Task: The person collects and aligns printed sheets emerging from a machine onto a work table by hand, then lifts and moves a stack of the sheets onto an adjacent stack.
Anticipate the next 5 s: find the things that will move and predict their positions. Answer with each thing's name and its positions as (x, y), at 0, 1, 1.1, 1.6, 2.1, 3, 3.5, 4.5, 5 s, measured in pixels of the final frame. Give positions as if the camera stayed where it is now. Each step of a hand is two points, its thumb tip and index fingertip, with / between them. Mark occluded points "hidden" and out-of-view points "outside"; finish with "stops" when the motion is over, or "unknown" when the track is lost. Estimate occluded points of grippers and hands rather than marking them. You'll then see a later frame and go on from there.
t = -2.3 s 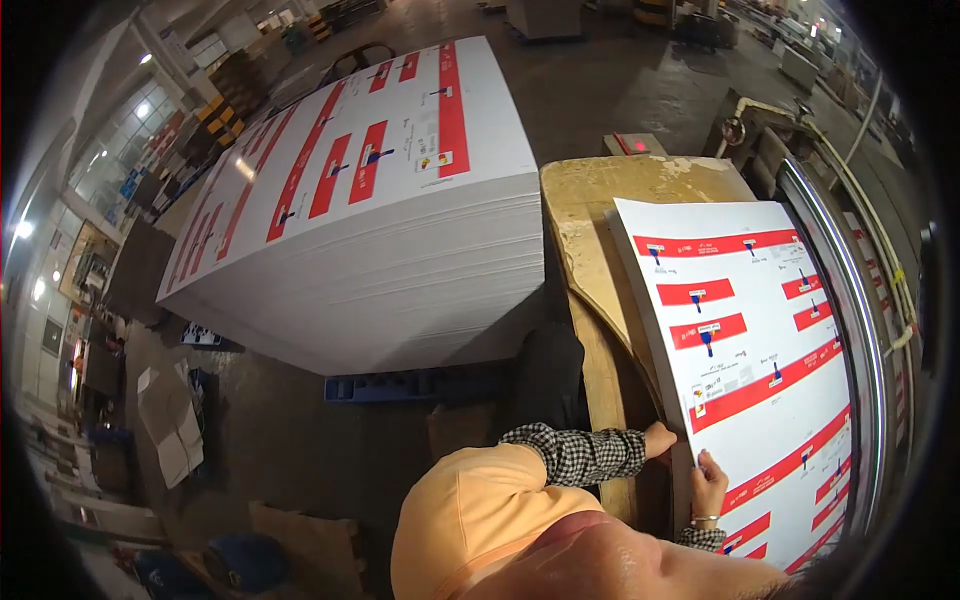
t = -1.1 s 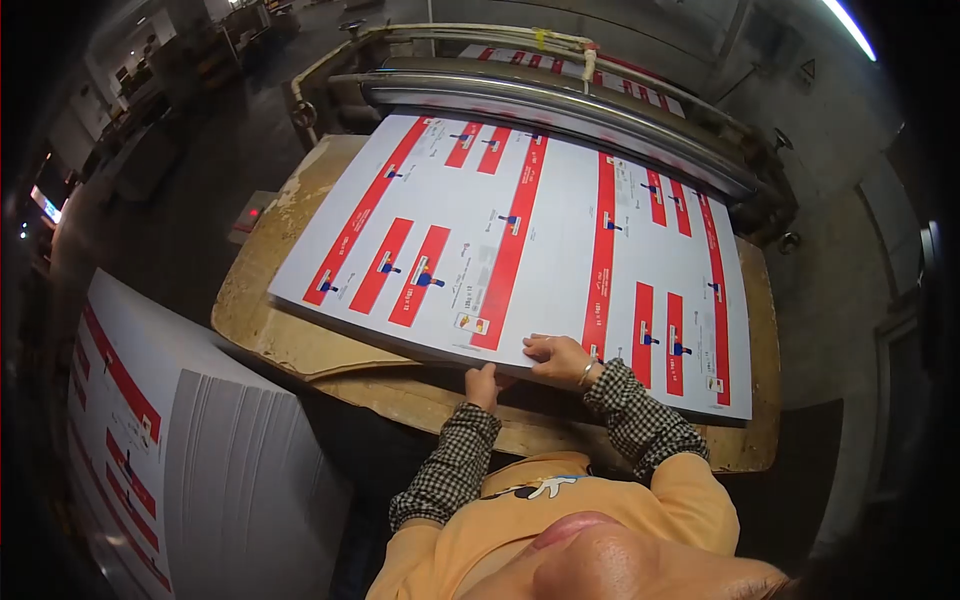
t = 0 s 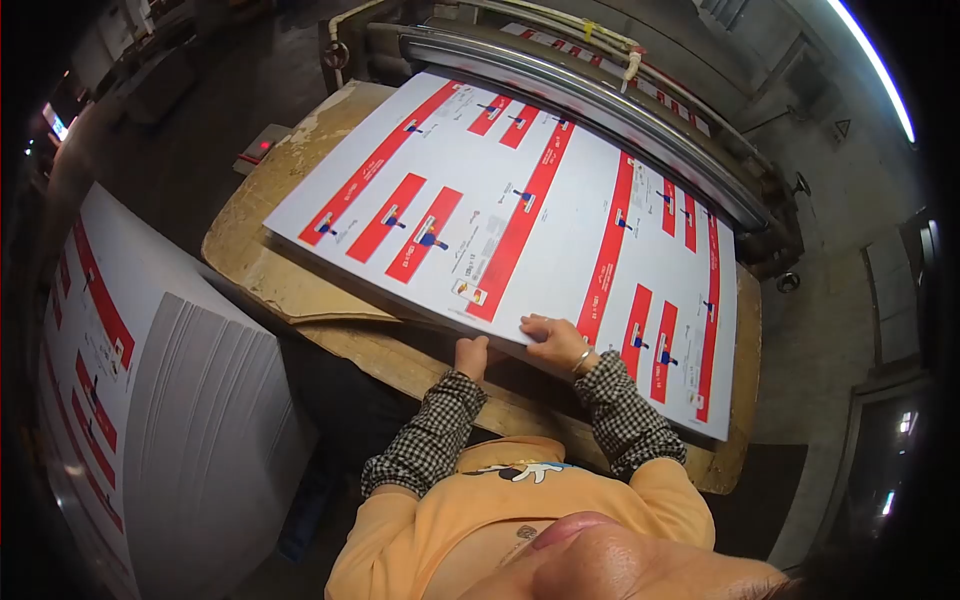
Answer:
red-and-white printed sheet: hidden (570, 221) (568, 218) (582, 150) hidden hidden hidden hidden hidden
red-and-white printed sheet: hidden hidden hidden (528, 230) (540, 216) (584, 162) hidden hidden hidden
red-and-white printed sheet: hidden hidden hidden hidden hidden (527, 232) (561, 217) hidden hidden
left hand: (484, 338)/(491, 334) (484, 342)/(495, 334) (488, 337)/(498, 332) (494, 331)/(495, 333) (490, 331)/(497, 330) (497, 339)/(503, 332) (487, 334)/(499, 332) (501, 329)/(503, 328) (494, 337)/(502, 330)
right hand: (534, 344)/(528, 324) (540, 335)/(532, 317) (534, 345)/(526, 327) (513, 330)/(525, 292) (554, 320)/(541, 303) (526, 347)/(524, 314) (533, 351)/(529, 334) (522, 350)/(531, 305) (538, 326)/(538, 323)

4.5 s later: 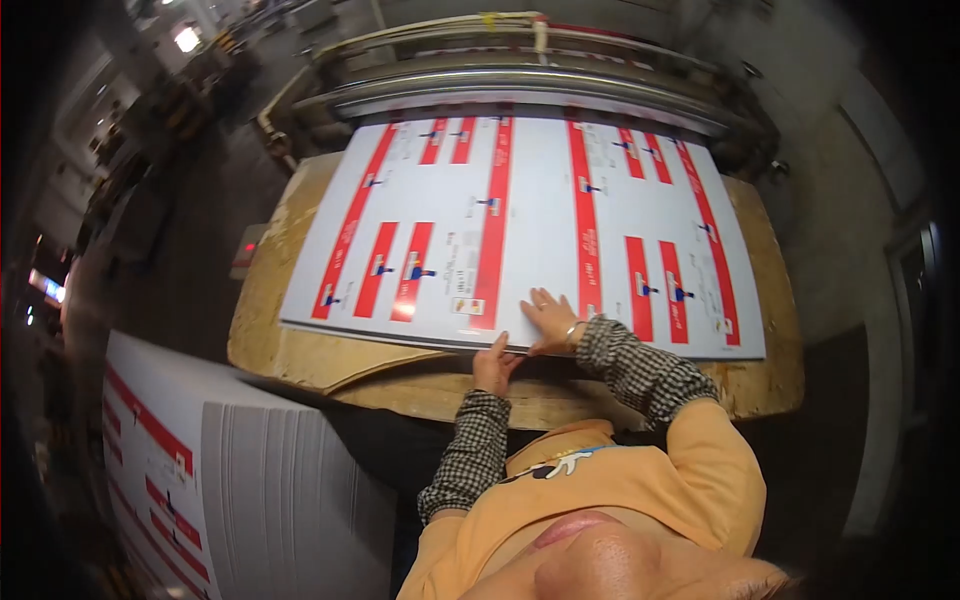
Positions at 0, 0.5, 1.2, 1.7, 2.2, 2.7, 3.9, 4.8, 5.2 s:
red-and-white printed sheet: (533, 213) (539, 211) (524, 169) hidden hidden hidden hidden hidden hidden
red-and-white printed sheet: hidden hidden (519, 249) (503, 227) (510, 192) hidden hidden hidden hidden
red-and-white printed sheet: hidden hidden hidden hidden (485, 302) (495, 240) hidden hidden hidden
red-and-white printed sheet: hidden hidden hidden hidden hidden hidden (506, 224) (534, 168) hidden
red-and-white printed sheet: hidden hidden hidden hidden hidden hidden hidden (513, 248) (532, 213)
right hand: (534, 346)/(527, 302) (534, 320)/(535, 317) (523, 345)/(513, 300) (538, 320)/(523, 309) (524, 288)/(530, 269) (536, 321)/(523, 314) (534, 327)/(525, 311) (525, 356)/(515, 308) (531, 314)/(524, 302)

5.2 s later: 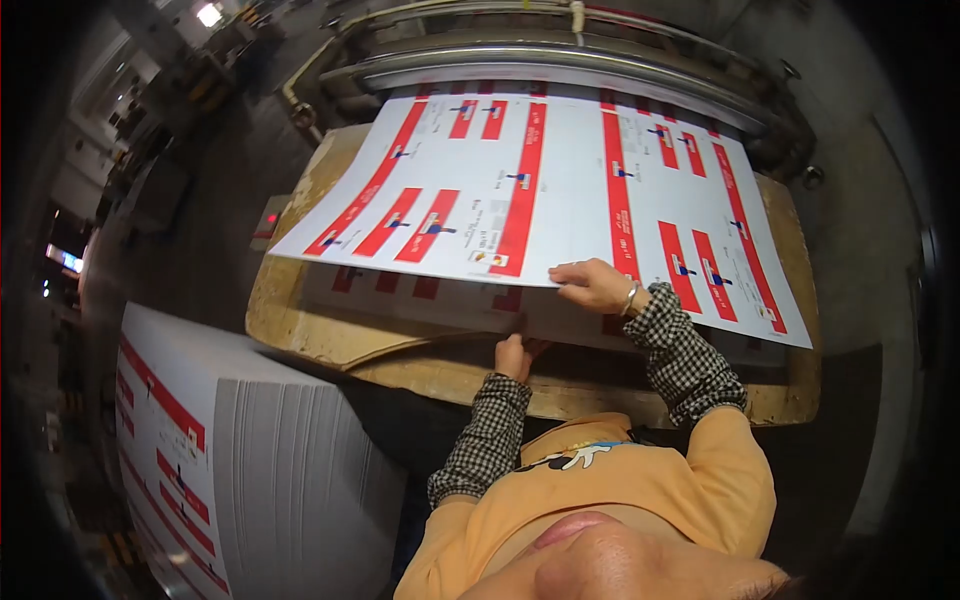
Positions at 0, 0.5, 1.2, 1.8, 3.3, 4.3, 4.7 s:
thin stack of red-and-white printed sheets: (518, 307) (518, 307) (600, 211) (522, 120) (564, 160) (556, 203) (474, 258)
left hand: (523, 329)/(535, 317) (522, 313)/(534, 317) (525, 301)/(530, 299) (286, 274)/(297, 273) (346, 285)/(359, 283) (522, 313)/(527, 315) (523, 314)/(526, 310)
right hand: (563, 294)/(556, 282) (559, 274)/(564, 261) (767, 330)/(753, 332) (810, 311)/(803, 315) (801, 329)/(787, 353) (787, 329)/(790, 346) (569, 339)/(568, 289)

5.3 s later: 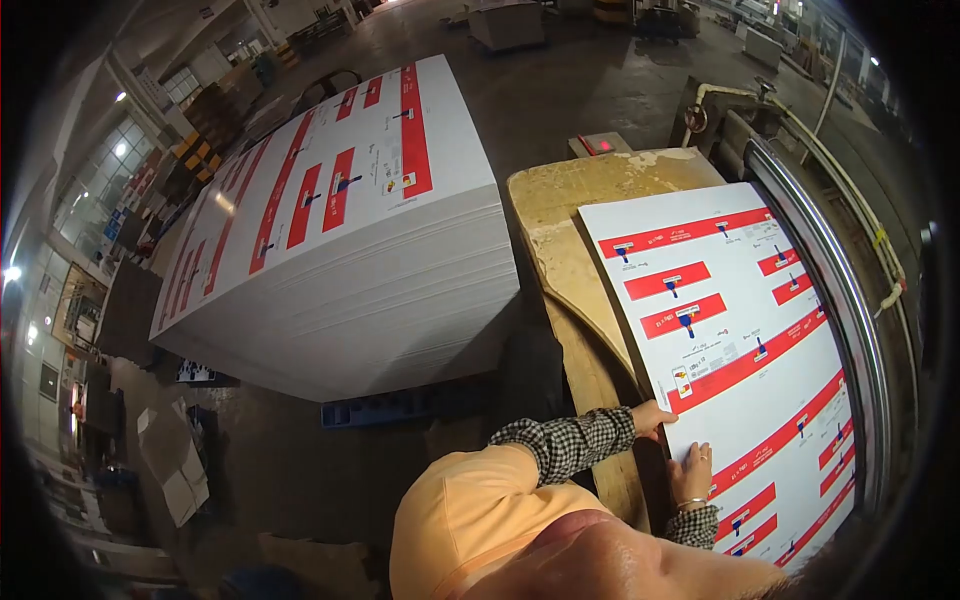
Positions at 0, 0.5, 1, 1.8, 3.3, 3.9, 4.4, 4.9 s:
thin stack of red-and-white printed sheets: (750, 372) (786, 382) stops
red-and-white printed sheet: (753, 372) (750, 359) (775, 370) hidden hidden hidden hidden hidden
red-and-white printed sheet: hidden hidden hidden hidden hidden (782, 380) (790, 377) (833, 346)
right hand: (673, 466)/(698, 445) (724, 448)/(721, 449) (730, 434)/(730, 433) (701, 453)/(706, 442) (712, 431)/(722, 422) (715, 443)/(717, 428) (706, 440)/(711, 429) (695, 451)/(704, 432)

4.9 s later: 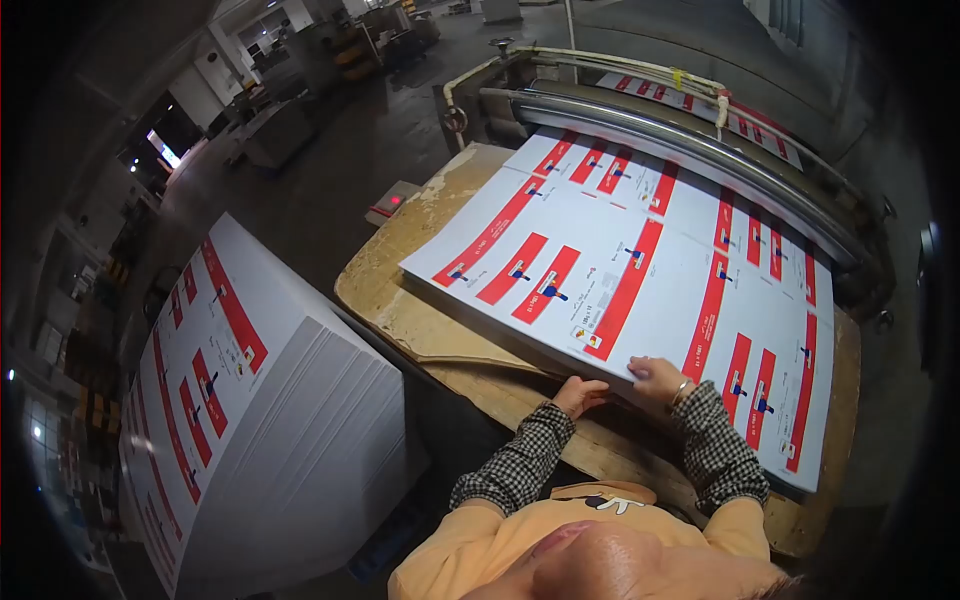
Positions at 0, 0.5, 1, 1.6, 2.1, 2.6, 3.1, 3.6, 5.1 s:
red-and-white printed sheet: (660, 282) (675, 272) (691, 217) hidden hidden hidden hidden hidden hidden
red-and-white printed sheet: hidden hidden (652, 283) (666, 272) (685, 226) hidden hidden hidden hidden
red-and-white printed sheet: hidden hidden hidden hidden (642, 298) (671, 268) (678, 250) (701, 189) hidden
right hand: (636, 385)/(633, 364) (633, 388)/(627, 377) (617, 401)/(625, 359) (630, 389)/(628, 378) (616, 384)/(628, 351) (641, 371)/(636, 356) (628, 357)/(639, 334) (634, 362)/(641, 349) (635, 366)/(629, 354)

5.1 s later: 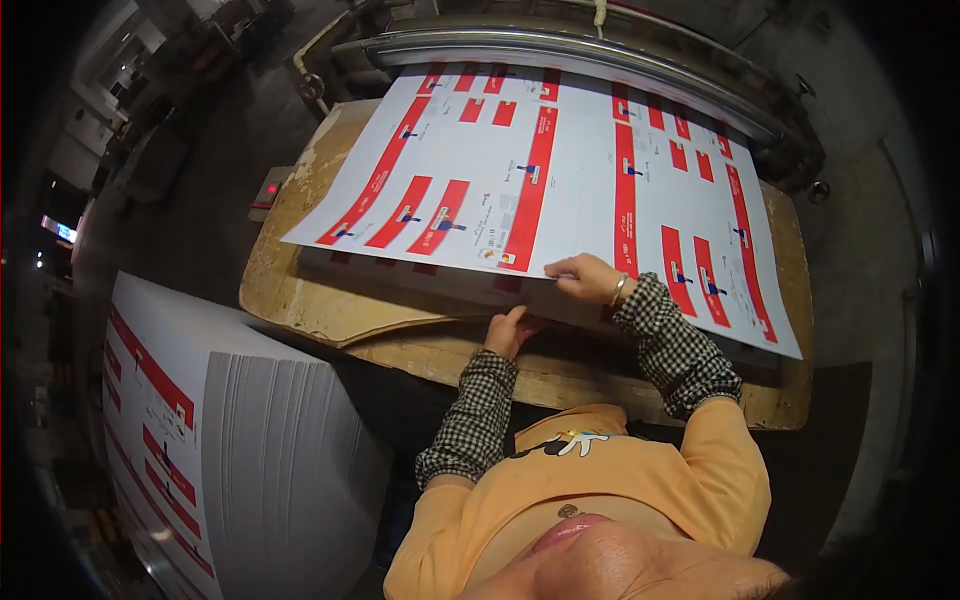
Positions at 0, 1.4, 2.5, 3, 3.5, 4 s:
red-and-white printed sheet: hidden hidden (574, 184) (577, 182) (580, 111) hidden
right hand: (559, 288)/(550, 276) (561, 302)/(550, 286) (558, 313)/(556, 298) (559, 299)/(556, 294) (550, 319)/(542, 282) (560, 303)/(549, 285)

